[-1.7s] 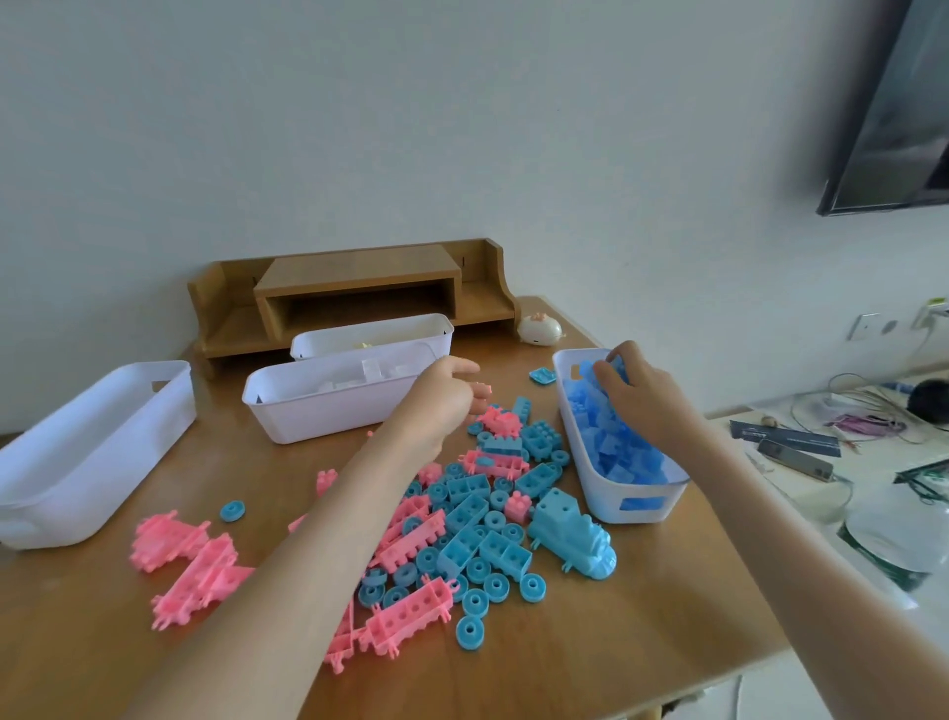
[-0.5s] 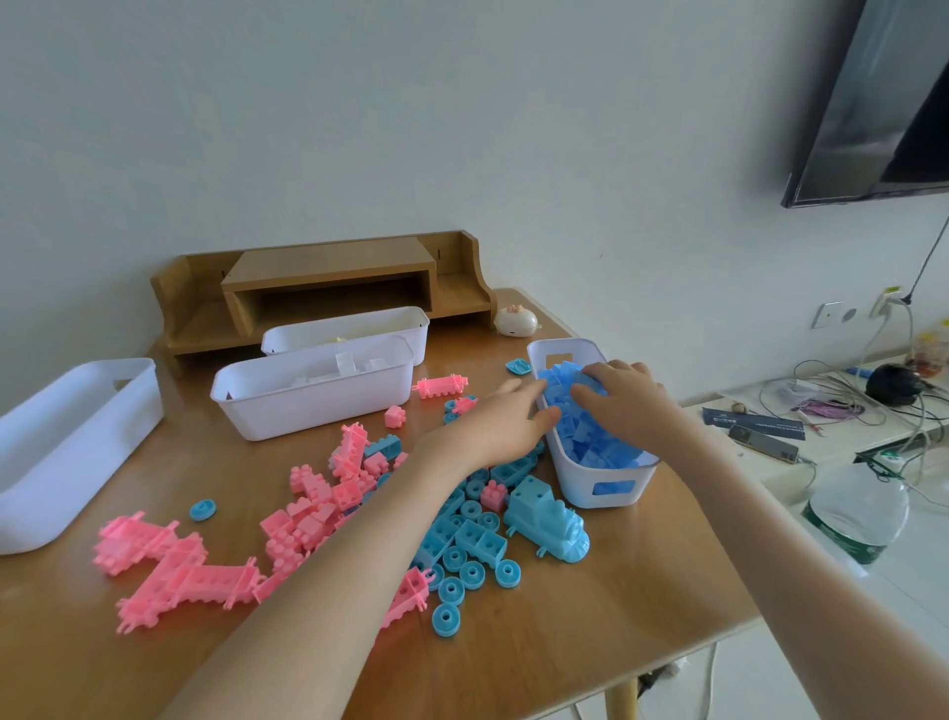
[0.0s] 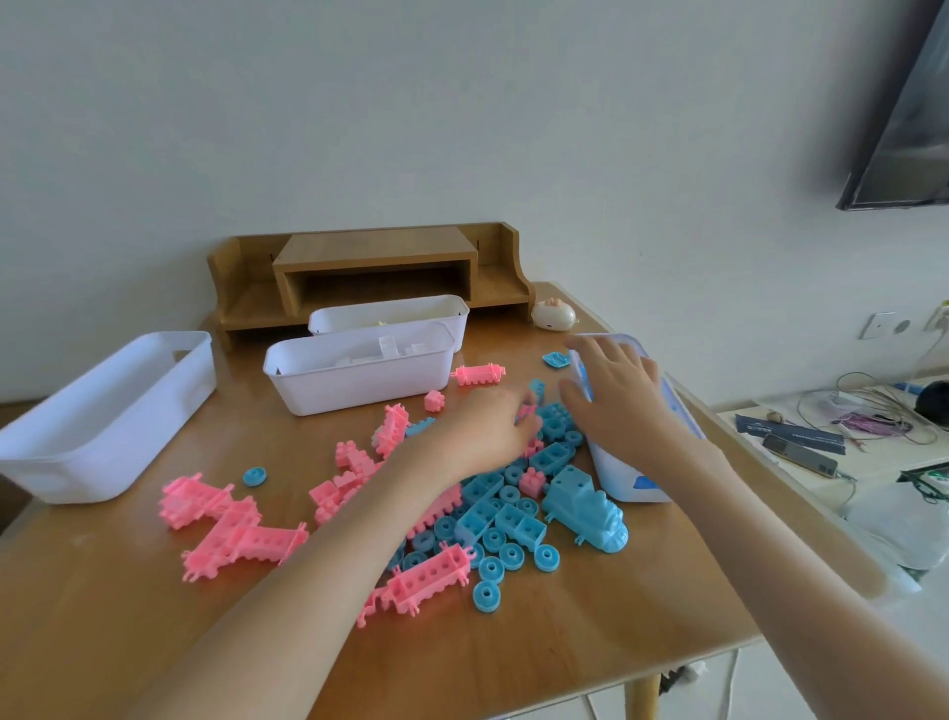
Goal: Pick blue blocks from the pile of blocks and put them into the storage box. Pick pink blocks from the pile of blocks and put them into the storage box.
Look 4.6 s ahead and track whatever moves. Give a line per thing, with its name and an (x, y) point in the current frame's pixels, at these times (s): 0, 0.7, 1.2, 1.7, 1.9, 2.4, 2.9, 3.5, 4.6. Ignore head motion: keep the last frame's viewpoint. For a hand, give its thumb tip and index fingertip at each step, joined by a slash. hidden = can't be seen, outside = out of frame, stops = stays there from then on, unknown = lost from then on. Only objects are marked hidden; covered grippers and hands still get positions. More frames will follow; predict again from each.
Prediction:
white plastic storage box: (111, 413) (111, 413) (111, 413) (111, 413) (111, 413) (111, 413) (101, 408) (65, 399) (144, 362)
small white block: hidden hidden (378, 437) (385, 442) (344, 389) (336, 359) hidden hidden hidden
left hand: (538, 411)/(539, 392) (415, 472)/(433, 442) (342, 472)/(354, 447) (338, 448)/(354, 420) (336, 425)/(346, 408) (130, 440)/(153, 394) (20, 471)/(77, 457) (97, 441)/(49, 456) (160, 476)/(114, 383)
right hand: (562, 369)/(562, 332) (444, 464)/(438, 441) (407, 434)/(377, 421) (376, 443)/(380, 432) (340, 388)/(338, 378) (331, 352)/(341, 321) (187, 451)/(158, 421) (138, 464)/(109, 414) (206, 401)/(218, 376)

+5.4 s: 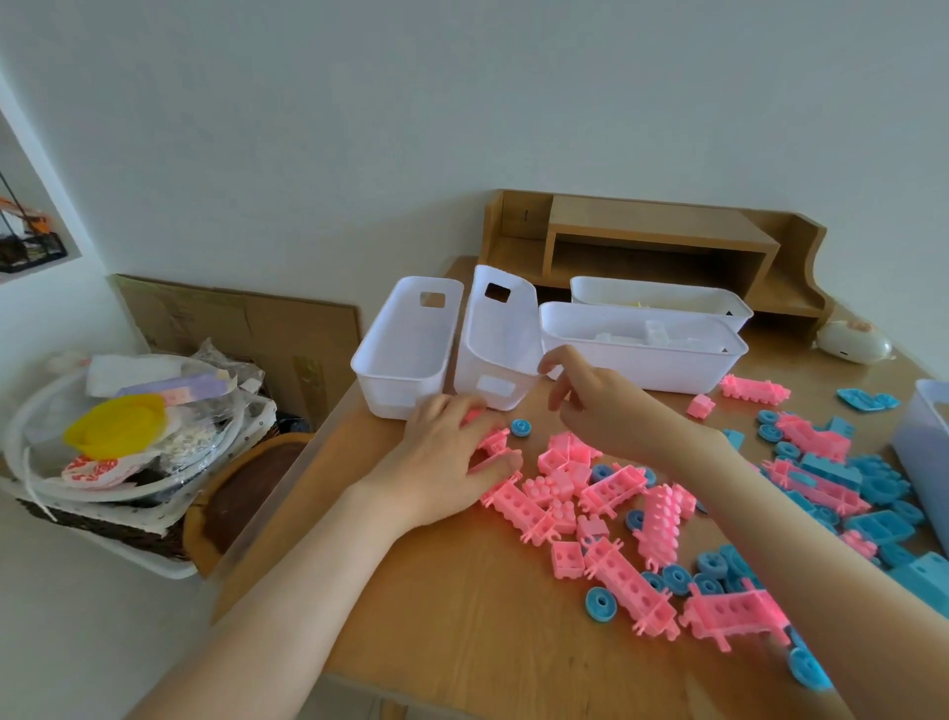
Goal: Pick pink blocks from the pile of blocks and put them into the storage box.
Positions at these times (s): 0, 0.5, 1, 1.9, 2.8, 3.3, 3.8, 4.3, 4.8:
white plastic storage box: (498, 338) (513, 364) stops
bunch of pink blocks: (492, 439) (490, 450) (490, 448) (488, 456) (489, 343) (494, 372) (499, 397) stops
bunch of small pink blocks: (571, 450) (577, 446) (576, 437) (576, 423) (523, 363) (530, 346) (498, 338) (514, 366) (514, 366)
left hand: (519, 452)/(512, 409) (525, 454)/(505, 433) (504, 418)/(489, 426) (529, 452)/(497, 446) (510, 349)/(488, 327) (496, 349)/(491, 295) (457, 353)/(467, 313) (493, 390)/(495, 364) (528, 542)/(536, 455)
right hand: (561, 401)/(537, 364) (581, 447)/(532, 434) (582, 436)/(552, 423) (573, 414)/(568, 400) (525, 352)/(519, 346) (522, 332)/(528, 324) (486, 335)/(502, 322) (522, 380)/(514, 346) (554, 494)/(514, 448)

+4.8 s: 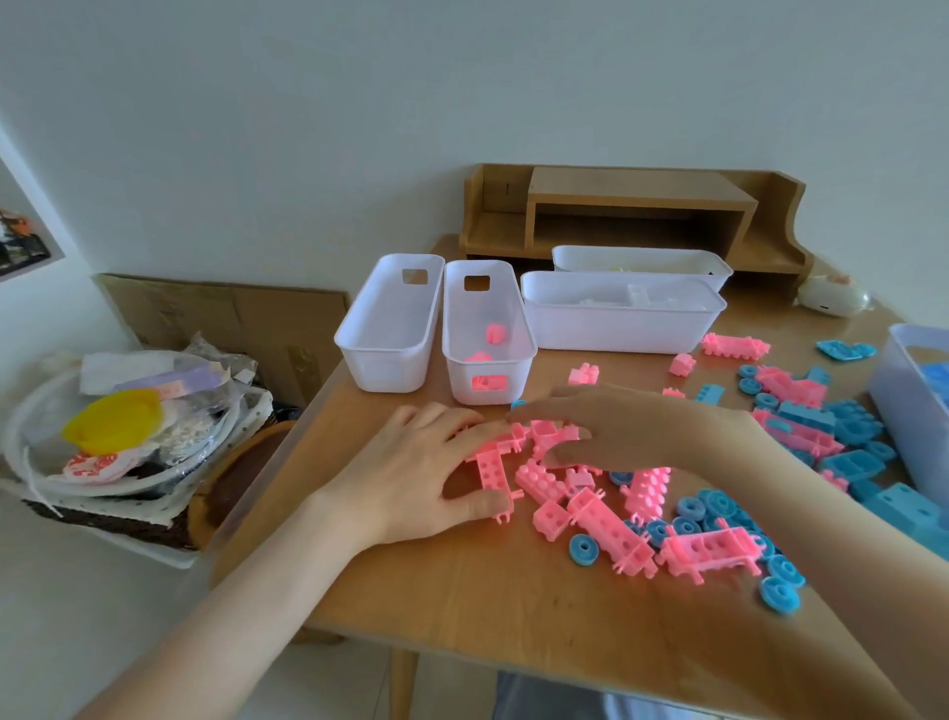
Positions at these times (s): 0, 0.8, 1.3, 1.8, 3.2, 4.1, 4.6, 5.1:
pair of pink chassis blocks: (495, 459) (488, 452) (466, 294) (479, 305) (485, 337) stops
handful of small pink blocks: (553, 438) (550, 410) (526, 306) hidden hidden hidden hidden hidden
pink studded bricks: (540, 482) (540, 482) (540, 482) (540, 482) (540, 482) (541, 484) (529, 463) (520, 446)
bunch of long pink blocks: (645, 490) (645, 490) (645, 490) (645, 490) (645, 490) (629, 472) (634, 425) (583, 437)
small pink cube block: (550, 520) (550, 520) (550, 520) (550, 520) (550, 520) (550, 520) (548, 480) (521, 469)
left hand: (512, 495)/(519, 416) (513, 497)/(488, 424) (492, 313)/(450, 292) (512, 327)/(464, 288) (457, 276)/(466, 230) (513, 495)/(576, 468) (563, 499)/(563, 445) (535, 446)/(528, 431)
right hand: (538, 452)/(498, 411) (539, 419)/(522, 402) (516, 313)/(510, 292) (541, 317)/(513, 269) (491, 319)/(487, 286) (653, 492)/(578, 437) (619, 453)/(598, 378) (564, 476)/(548, 421)

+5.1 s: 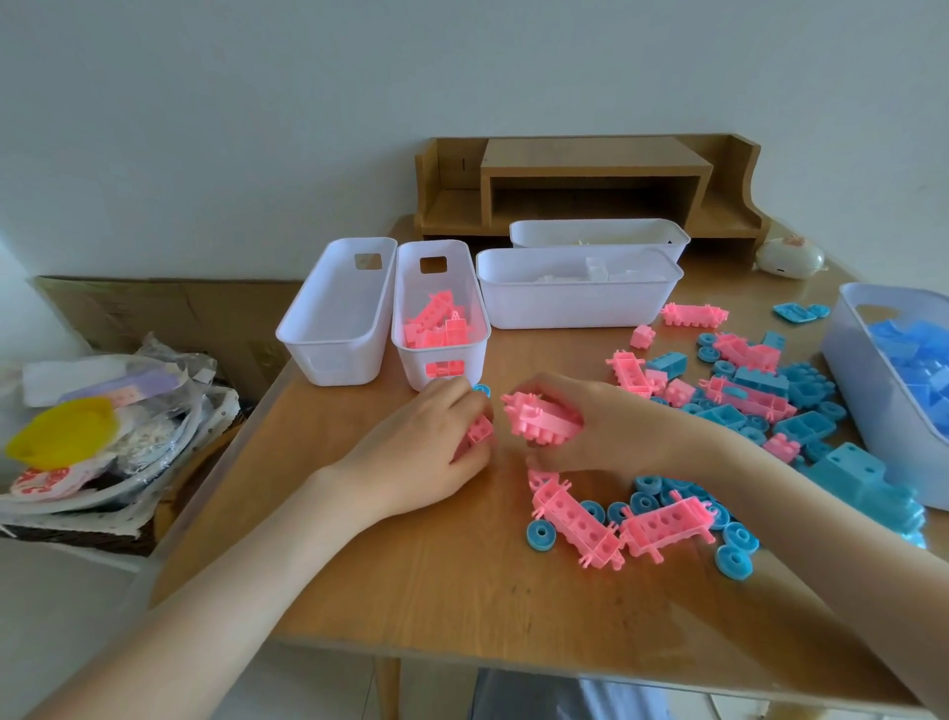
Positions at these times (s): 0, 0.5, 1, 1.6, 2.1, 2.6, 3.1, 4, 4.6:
white plastic storage box: (440, 315) (440, 315) (440, 315) (442, 286) (447, 292) (442, 301) (442, 318) (447, 326) (448, 329)
pink studded bricks: (477, 432) (441, 326) hidden hidden hidden hidden hidden hidden hidden
bunch of long pink blocks: (540, 419) (523, 319) (444, 306) hidden hidden hidden hidden hidden hidden
small pink cube block: (478, 455) (455, 446) (455, 446) (455, 446) (455, 446) (455, 446) (455, 446) (458, 444) hidden
left hand: (492, 431)/(486, 416) (450, 325)/(433, 310) (418, 292)/(397, 269) (393, 309)/(393, 325) (397, 317)/(396, 346) (395, 322)/(396, 348) (392, 323)/(395, 352) (401, 326)/(399, 357) (411, 314)/(406, 308)
right hand: (520, 459)/(504, 404) (495, 349)/(522, 298) (444, 295)/(464, 261) (450, 327)/(463, 306) (466, 278)/(464, 247) (434, 379)/(414, 305) (441, 389)/(422, 331) (445, 440)/(421, 425) (486, 391)/(472, 335)

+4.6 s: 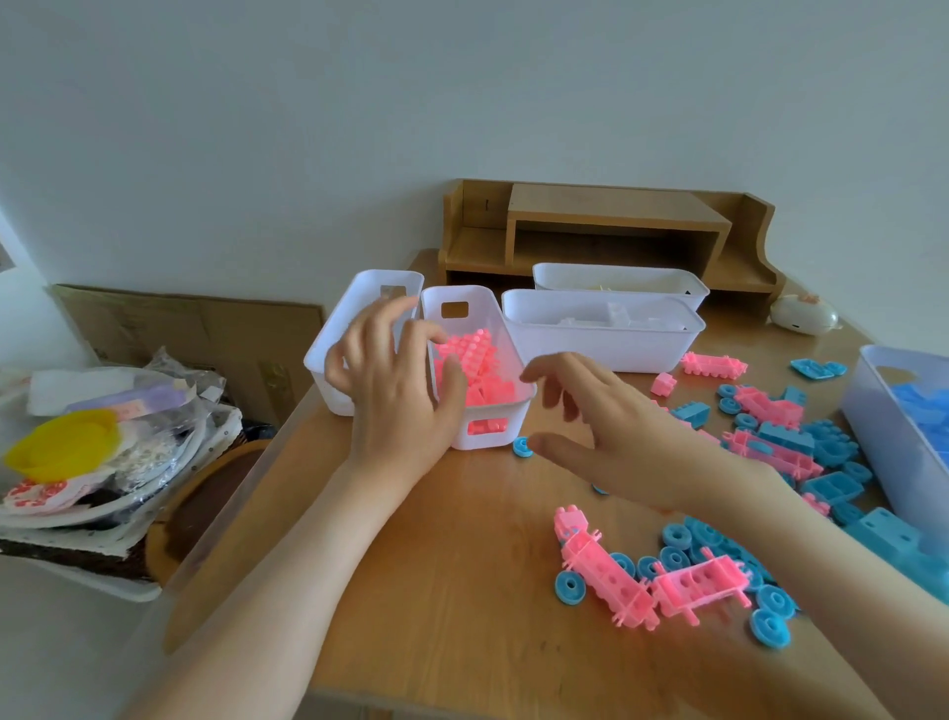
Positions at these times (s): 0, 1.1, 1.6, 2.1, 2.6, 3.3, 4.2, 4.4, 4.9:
pink chassis block: (608, 579) (630, 542) (623, 484) (658, 425) (667, 435) (476, 346) hidden hidden hidden
pink chassis block: (700, 585) (700, 585) (702, 594) (761, 455) (754, 432) (511, 343) hidden hidden hidden
left hand: (447, 352)/(440, 345) (677, 536)/(597, 525) (639, 492)/(609, 491) (667, 467)/(650, 420) (684, 456)/(664, 448) (467, 311)/(447, 312) (487, 346)/(497, 339) (492, 356)/(506, 359) (474, 359)/(487, 312)
right hand: (519, 434)/(507, 377) (667, 495)/(660, 479) (698, 607)/(646, 547) (753, 475)/(779, 472) (726, 447)/(762, 466) (491, 320)/(513, 295) (543, 431)/(496, 428) (523, 448)/(478, 412) (515, 451)/(494, 420)

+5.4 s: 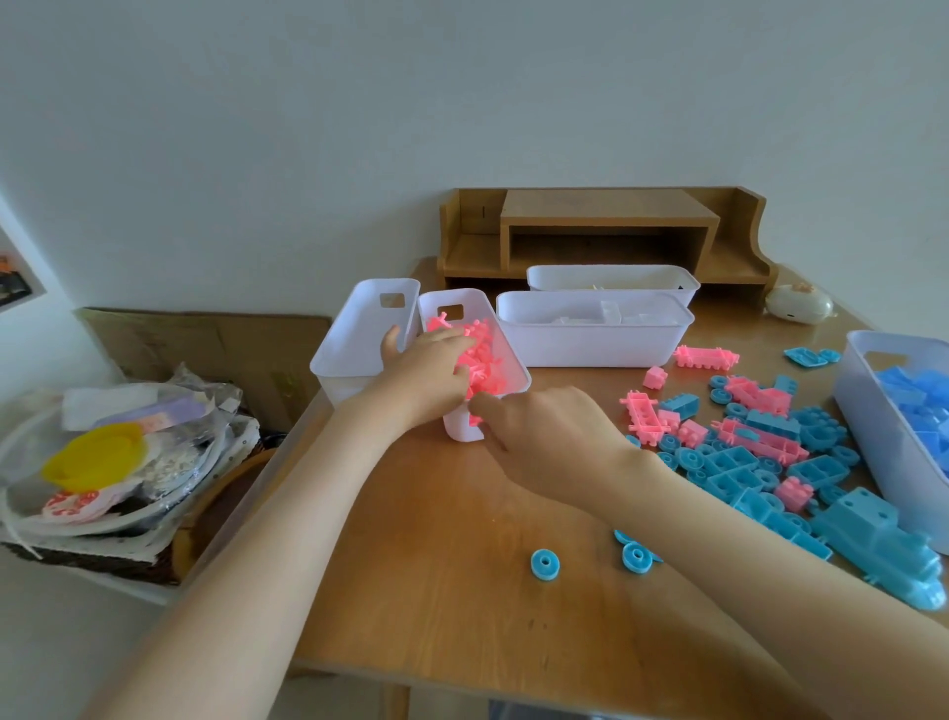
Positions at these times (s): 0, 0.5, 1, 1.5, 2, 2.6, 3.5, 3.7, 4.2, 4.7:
white plastic storage box: (472, 364) (472, 364) (472, 364) (472, 364) (472, 364) (472, 364) (482, 357) (484, 347) (483, 364) (484, 363)
pink chassis piece: (642, 417) (642, 417) (649, 422) (634, 396) (477, 334) hidden hidden hidden hidden hidden
bunch of pink cube blocks: (684, 429) (684, 429) (691, 416) (673, 416) (642, 374) (490, 329) hidden hidden hidden hidden
left hand: (458, 354)/(480, 329) (598, 383)/(634, 355) (638, 420)/(639, 404) (639, 408)/(613, 399) (484, 318)/(469, 321) (432, 348)/(416, 309) (443, 344)/(440, 357) (449, 340)/(441, 346) (441, 345)/(436, 346) (499, 330)/(496, 304)
right hand: (494, 415)/(478, 405) (669, 403)/(679, 401) (669, 415)/(668, 399) (673, 413)/(644, 388) (621, 377)/(625, 364) (487, 352)/(454, 316) (493, 319)/(484, 293) (486, 290)/(501, 273) (471, 331)/(441, 313) (527, 344)/(497, 330)

